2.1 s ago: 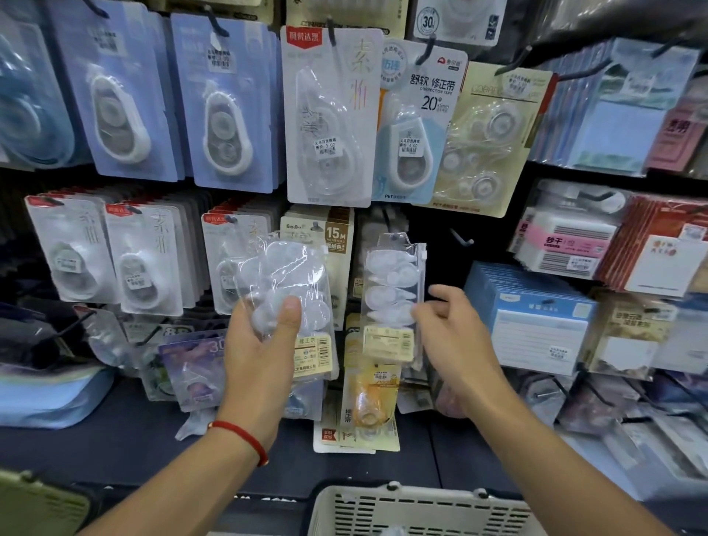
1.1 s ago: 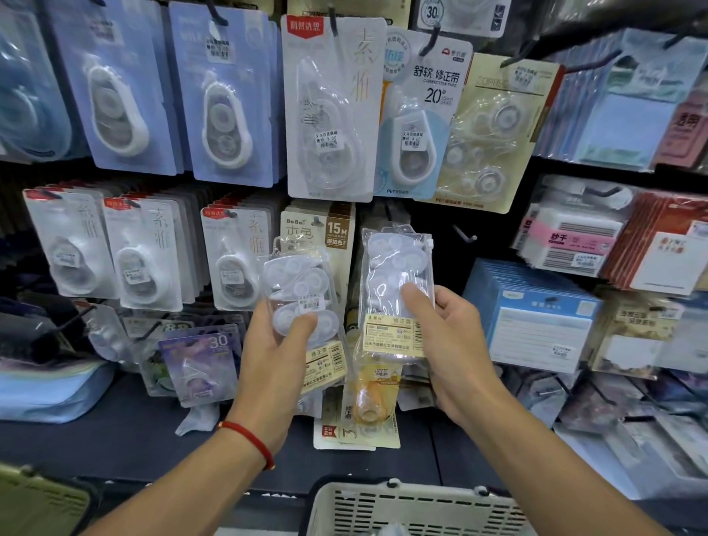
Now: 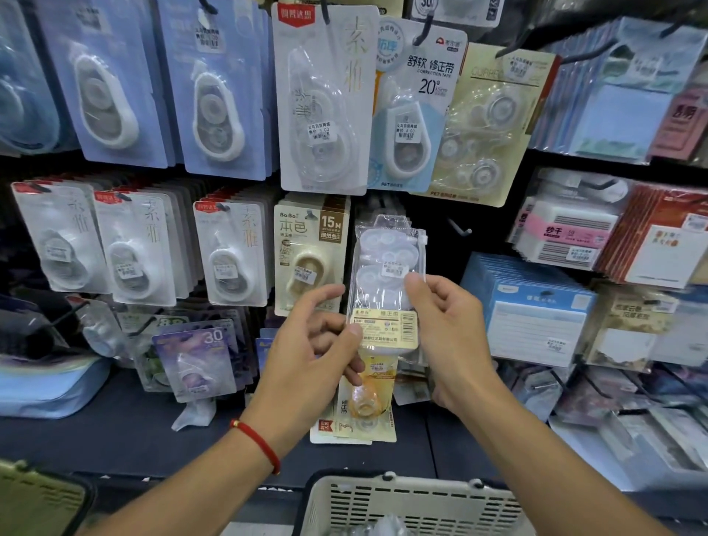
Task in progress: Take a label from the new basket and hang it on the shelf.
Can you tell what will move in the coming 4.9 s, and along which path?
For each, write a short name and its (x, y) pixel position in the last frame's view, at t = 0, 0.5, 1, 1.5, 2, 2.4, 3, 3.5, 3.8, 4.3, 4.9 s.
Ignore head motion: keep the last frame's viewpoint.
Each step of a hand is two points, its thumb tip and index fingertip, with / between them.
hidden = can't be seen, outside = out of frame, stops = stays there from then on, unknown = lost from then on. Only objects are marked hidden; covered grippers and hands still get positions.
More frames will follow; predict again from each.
clear correction tape pack: (386, 287) (378, 267) (377, 239) (372, 258) stops
clear correction tape pack: hidden hidden hidden hidden hidden hidden hidden (471, 492) (386, 534) outside outside
clear correction tape pack: hidden hidden hidden hidden hidden outside (351, 521) outside hidden hidden hidden
left hand: (353, 327)/(345, 288) (327, 347)/(334, 295) (311, 348)/(325, 282) (317, 399)/(334, 353) outside outside outside (318, 504)/(323, 502) (323, 499)/(332, 497) outside/(310, 510) (344, 510)/(339, 498)
right hand: (407, 271)/(394, 290) (393, 313)/(403, 276) (374, 292)/(371, 245) (408, 345)/(399, 331) outside outside outside (506, 508)/(496, 504) outside/(424, 526) outside (460, 523)/(468, 479)

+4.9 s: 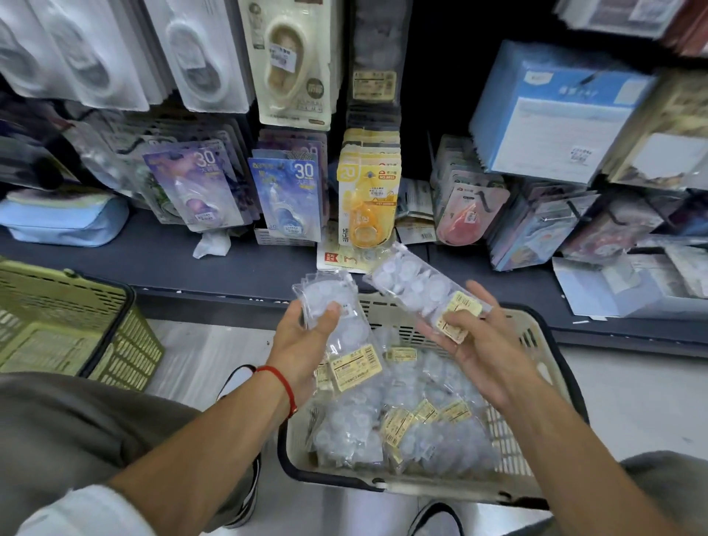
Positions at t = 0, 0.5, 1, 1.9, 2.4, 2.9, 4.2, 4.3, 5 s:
clear correction tape pack: (426, 293) (375, 220) (379, 147) (379, 27) hidden hidden hidden hidden hidden
clear correction tape pack: (341, 329) (335, 236) (315, 141) (271, 100) (371, 88) (389, 54) hidden hidden hidden
clear correction tape pack: hidden hidden hidden hidden (236, 36) (210, 22) (339, 12) (354, 39) (362, 19)
left hand: (337, 302)/(333, 296) (365, 190)/(337, 172) (331, 84)/(320, 76) (276, 56)/(245, 37) (298, 92)/(280, 52) (284, 89)/(267, 36) (341, 128)/(336, 75) (327, 129)/(326, 78) (309, 162)/(317, 84)
right hand: (441, 317)/(456, 288) (388, 239)/(392, 242) (389, 50)/(387, 69) (403, 25)/(431, 19) (381, 57)/(386, 75) (396, 19)/(393, 43) (401, 18)/(401, 76) (400, 30)/(406, 78) (383, 111)/(370, 46)

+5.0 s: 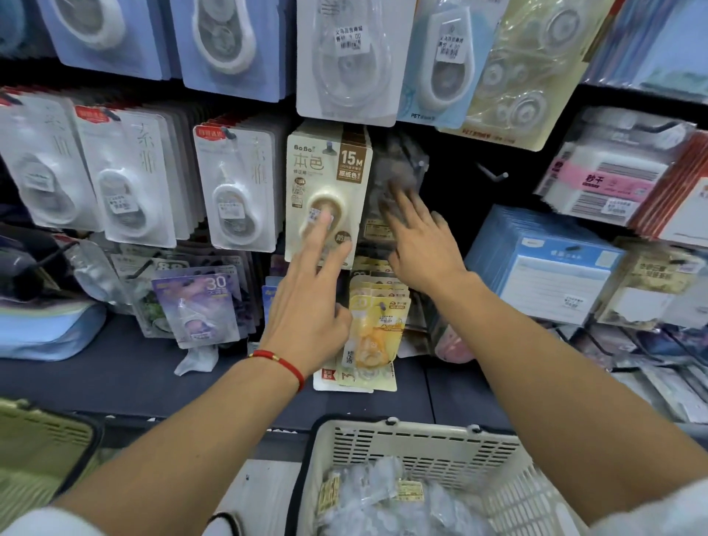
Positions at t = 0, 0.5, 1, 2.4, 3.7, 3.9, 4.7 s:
clear correction tape pack: (393, 193) (395, 213) stops
clear correction tape pack: hidden hidden hidden hidden (405, 513) (431, 476) (423, 372)
clear correction tape pack: hidden hidden hidden hidden (345, 457) (351, 440) hidden
left hand: (335, 304)/(348, 238) (308, 477)/(330, 455) (358, 470)/(343, 437) (318, 465)/(303, 456) (348, 469)/(328, 449) (356, 457)/(335, 428) (435, 394)/(408, 354)
right hand: (395, 250)/(385, 199) (384, 469)/(375, 451) (409, 462)/(388, 447) outside (414, 517)/(411, 500) (461, 437)/(459, 456) (438, 327)/(461, 303)

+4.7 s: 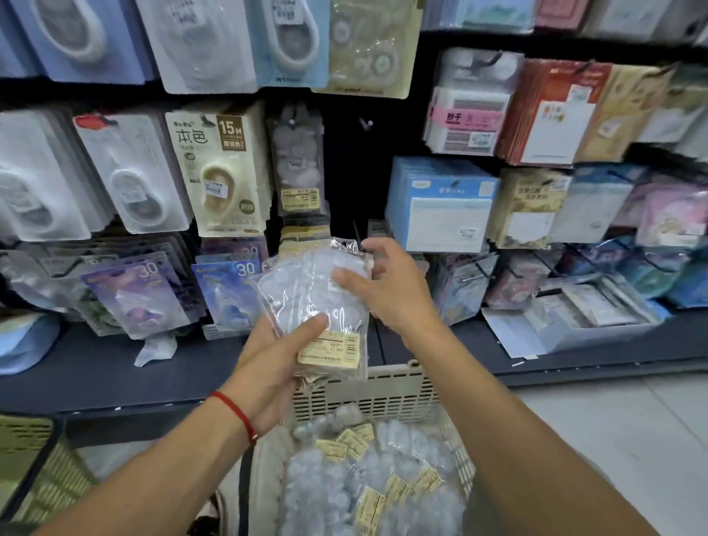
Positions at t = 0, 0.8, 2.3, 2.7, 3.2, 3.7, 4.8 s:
clear correction tape pack: (326, 309) (315, 193) hidden hidden hidden hidden hidden
clear correction tape pack: hidden (222, 209) (289, 184) (291, 185) (285, 142) hidden hidden
clear correction tape pack: hidden hidden (210, 205) (197, 199) (246, 210) (294, 189) hidden
clear correction tape pack: hidden hidden hidden hidden hidden (191, 176) (280, 177)
left hand: (328, 322)/(316, 298) (220, 199)/(193, 177) (189, 183)/(193, 176) (176, 180)/(185, 183) (241, 189)/(215, 188) (213, 207)/(198, 187) (271, 233)/(256, 178)
right hand: (332, 269)/(359, 247) (316, 149)/(314, 148) (292, 163)/(303, 192) (298, 159)/(302, 188) (250, 188)/(259, 209) (301, 169)/(307, 195) (302, 164)/(314, 197)

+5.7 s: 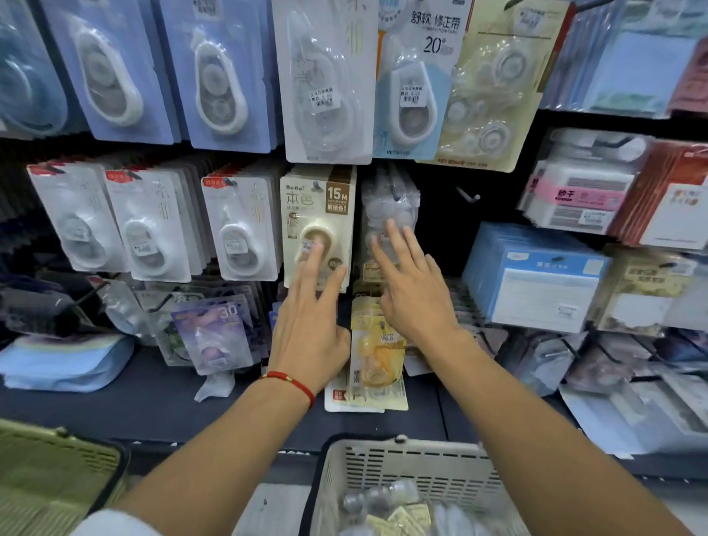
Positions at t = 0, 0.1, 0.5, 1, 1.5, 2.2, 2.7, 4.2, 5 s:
clear correction tape pack: (389, 221) (389, 259) (389, 259) (389, 259) (389, 259) (389, 259) (389, 259) hidden hidden
clear correction tape pack: hidden hidden hidden hidden hidden outside (454, 413) (393, 262) hidden
clear correction tape pack: hidden hidden hidden outside outside (351, 529) (341, 475) (304, 261) (403, 262)
clear correction tape pack: hidden hidden hidden hidden (335, 484) hidden hidden hidden (315, 263)
left hand: (335, 324)/(343, 262) (337, 342)/(347, 289) outside/(360, 516) outside (357, 508)/(356, 484) outside/(351, 499) (367, 492)/(341, 451) (321, 273)/(286, 227) (342, 278)/(324, 248)
right hand: (389, 291)/(377, 236) (392, 302)/(382, 263) outside/(394, 533) outside/(379, 535) (366, 533)/(374, 491) outside (474, 457)/(463, 412) (418, 227)/(416, 237) (415, 233)/(418, 268)

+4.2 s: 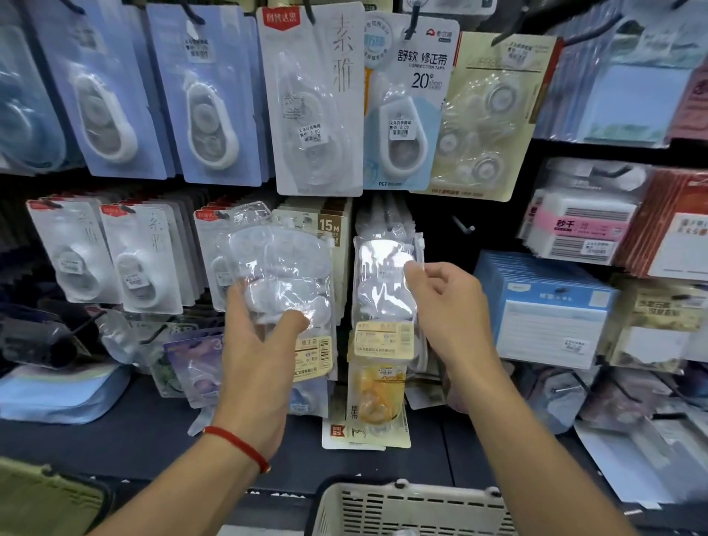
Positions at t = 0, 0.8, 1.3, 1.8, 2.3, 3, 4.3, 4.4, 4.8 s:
beige shopping basket: (415, 512) (415, 512) (415, 512) (415, 512) (415, 512) outside outside stops
clear correction tape pack: (290, 298) (395, 298) hidden hidden hidden hidden hidden hidden hidden
clear correction tape pack: hidden (306, 298) (354, 314) (389, 298) (384, 326) stops
left hand: (307, 312)/(273, 263) (329, 317)/(312, 284) (359, 330)/(352, 296) (364, 337)/(358, 306) (361, 369)/(346, 311) (388, 491)/(395, 464) outside outside/(433, 535) outside/(424, 526)
right hand: (411, 261)/(409, 271) (406, 268)/(411, 304) (371, 283)/(364, 294) (408, 266)/(398, 281) (382, 322)/(378, 279) (553, 510)/(555, 490) outside/(537, 534) outside/(536, 533) outside

